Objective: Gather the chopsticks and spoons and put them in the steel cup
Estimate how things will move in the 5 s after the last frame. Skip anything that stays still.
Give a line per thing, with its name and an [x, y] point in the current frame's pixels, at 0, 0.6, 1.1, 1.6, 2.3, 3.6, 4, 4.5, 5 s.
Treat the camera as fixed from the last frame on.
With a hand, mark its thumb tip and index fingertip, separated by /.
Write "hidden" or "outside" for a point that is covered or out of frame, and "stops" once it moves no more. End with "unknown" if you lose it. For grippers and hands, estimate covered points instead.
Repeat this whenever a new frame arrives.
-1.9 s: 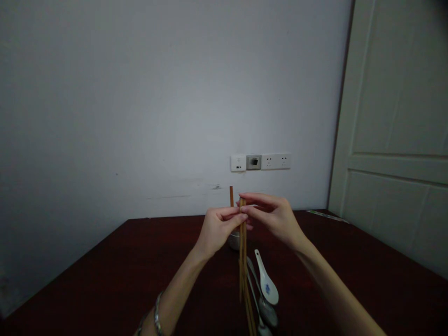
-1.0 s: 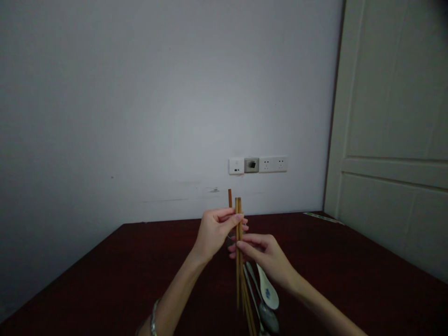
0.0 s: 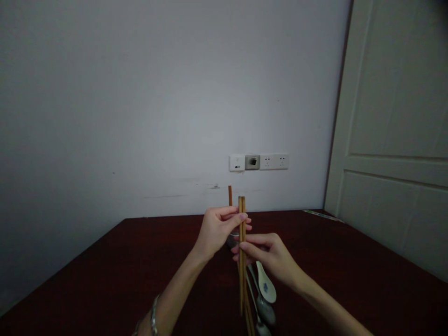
pair of light wooden chopsticks: [242, 254] [242, 254] [242, 255] [242, 254] [242, 255] [238, 195] [236, 205] [235, 211] [234, 211]
left hand: [247, 214]/[249, 214] [248, 214]/[248, 215] [248, 215]/[248, 218] [248, 216]/[248, 220] [249, 217]/[248, 220] [194, 225]/[198, 232] stops
right hand: [242, 244]/[233, 250] [242, 246]/[232, 249] [243, 245]/[233, 248] [242, 245]/[234, 240] [240, 244]/[235, 245] [237, 188]/[238, 189] [235, 200]/[235, 201] [232, 206]/[232, 207] [232, 208]/[232, 208]

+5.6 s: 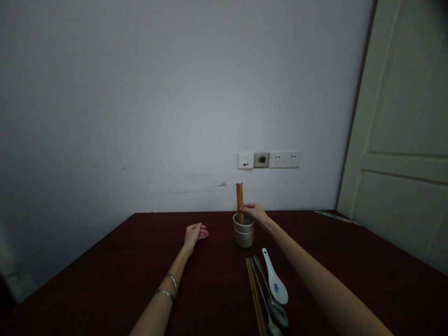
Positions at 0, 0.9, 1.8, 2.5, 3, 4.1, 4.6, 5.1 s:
pair of light wooden chopsticks: [255, 295] [255, 295] [255, 295] [267, 318] [266, 319] [255, 317] [263, 258] [258, 245]
left hand: [201, 224]/[205, 228] [204, 225]/[207, 229] [213, 237]/[214, 242] [253, 276]/[247, 285] [256, 275]/[249, 276] [255, 265]/[250, 267] [259, 217]/[253, 223] [252, 212]/[248, 219]
right hand: [240, 209]/[240, 208] [283, 239]/[281, 234] [283, 239]/[281, 234] [283, 239]/[281, 234] [283, 239]/[281, 234] [283, 239]/[281, 234] [286, 236]/[283, 229] [266, 235]/[253, 223]

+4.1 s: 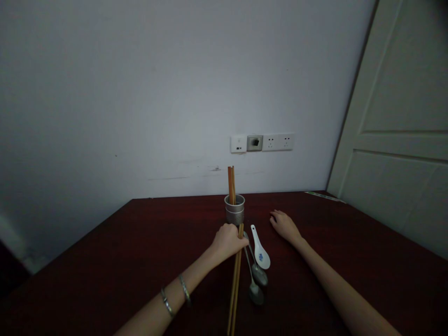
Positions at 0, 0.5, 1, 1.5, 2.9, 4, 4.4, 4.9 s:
pair of light wooden chopsticks: [235, 279] [241, 232] [236, 224] [239, 221] [238, 219] [238, 227] stops
left hand: [242, 239]/[237, 242] [244, 195]/[239, 202] [237, 192]/[233, 197] [241, 191]/[236, 196] [244, 189]/[245, 193] [243, 190]/[249, 188] [243, 190]/[248, 188] [242, 190]/[248, 185]
right hand: [271, 217]/[270, 213] [274, 215]/[272, 208] [248, 210]/[238, 201] [234, 210]/[228, 214] [236, 219]/[228, 219] [239, 175]/[235, 170] [239, 176]/[235, 170] [240, 178]/[235, 166]

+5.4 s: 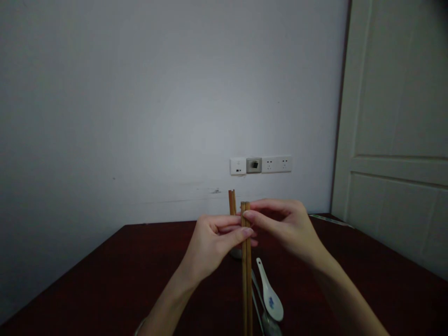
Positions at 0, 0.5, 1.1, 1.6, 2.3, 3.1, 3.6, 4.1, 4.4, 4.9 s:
pair of light wooden chopsticks: [247, 270] [247, 269] [247, 269] [247, 270] [239, 261] [237, 257] [236, 258] [236, 259] [240, 253] [244, 190]
left hand: [253, 230]/[257, 224] [253, 231]/[257, 226] [254, 231]/[257, 226] [254, 231]/[257, 225] [244, 219]/[246, 217] [241, 217]/[239, 219] [241, 221]/[241, 222] [242, 223]/[242, 220] [223, 208]/[227, 208] [206, 232]/[208, 237]
right hand: [247, 215]/[243, 217] [247, 215]/[243, 218] [246, 215]/[242, 216] [247, 216]/[242, 219] [251, 209]/[241, 208] [233, 251]/[231, 247] [232, 254]/[233, 251] [233, 254]/[233, 253] [237, 246]/[237, 246] [242, 186]/[244, 187]

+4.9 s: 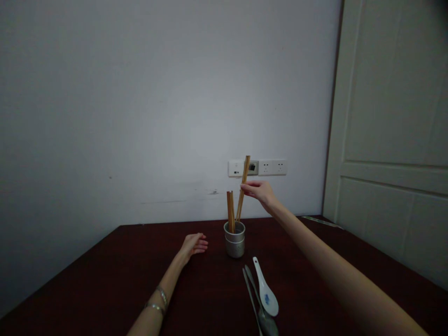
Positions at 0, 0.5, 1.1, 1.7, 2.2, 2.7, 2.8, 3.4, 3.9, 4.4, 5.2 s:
pair of light wooden chopsticks: [242, 190] [239, 204] [237, 215] stops
right hand: [241, 186]/[242, 187] [237, 200]/[239, 201] [235, 214]/[236, 215] [234, 217]/[235, 217] [235, 217]/[235, 217] [235, 218]/[235, 218] [235, 219]/[235, 219] [235, 222]/[235, 220] [237, 221]/[237, 218] [274, 244]/[273, 239] [277, 246]/[274, 240]

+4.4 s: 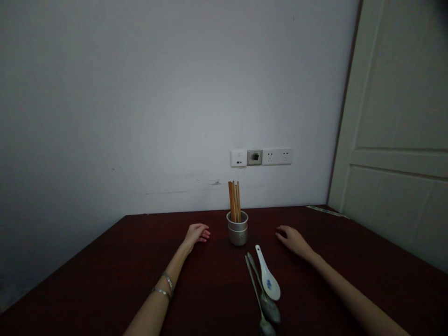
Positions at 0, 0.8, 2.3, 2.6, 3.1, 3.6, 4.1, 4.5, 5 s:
slim steel spoon: [256, 293] [256, 293] [260, 300] [260, 301] [258, 305] [247, 231] [240, 208] [239, 211] [248, 217]
left hand: [206, 226]/[208, 229] [206, 226]/[207, 229] [251, 286]/[255, 286] [252, 288]/[255, 288] [251, 293]/[254, 293] [241, 233]/[245, 231] [243, 214]/[242, 214] [242, 217]/[241, 217] [252, 227]/[251, 226]
right hand: [277, 233]/[276, 228] [279, 235]/[276, 229] [279, 235]/[277, 230] [279, 235]/[277, 229] [279, 235]/[277, 229] [279, 235]/[277, 230] [279, 235]/[277, 230] [273, 221]/[270, 219] [253, 214]/[251, 213]

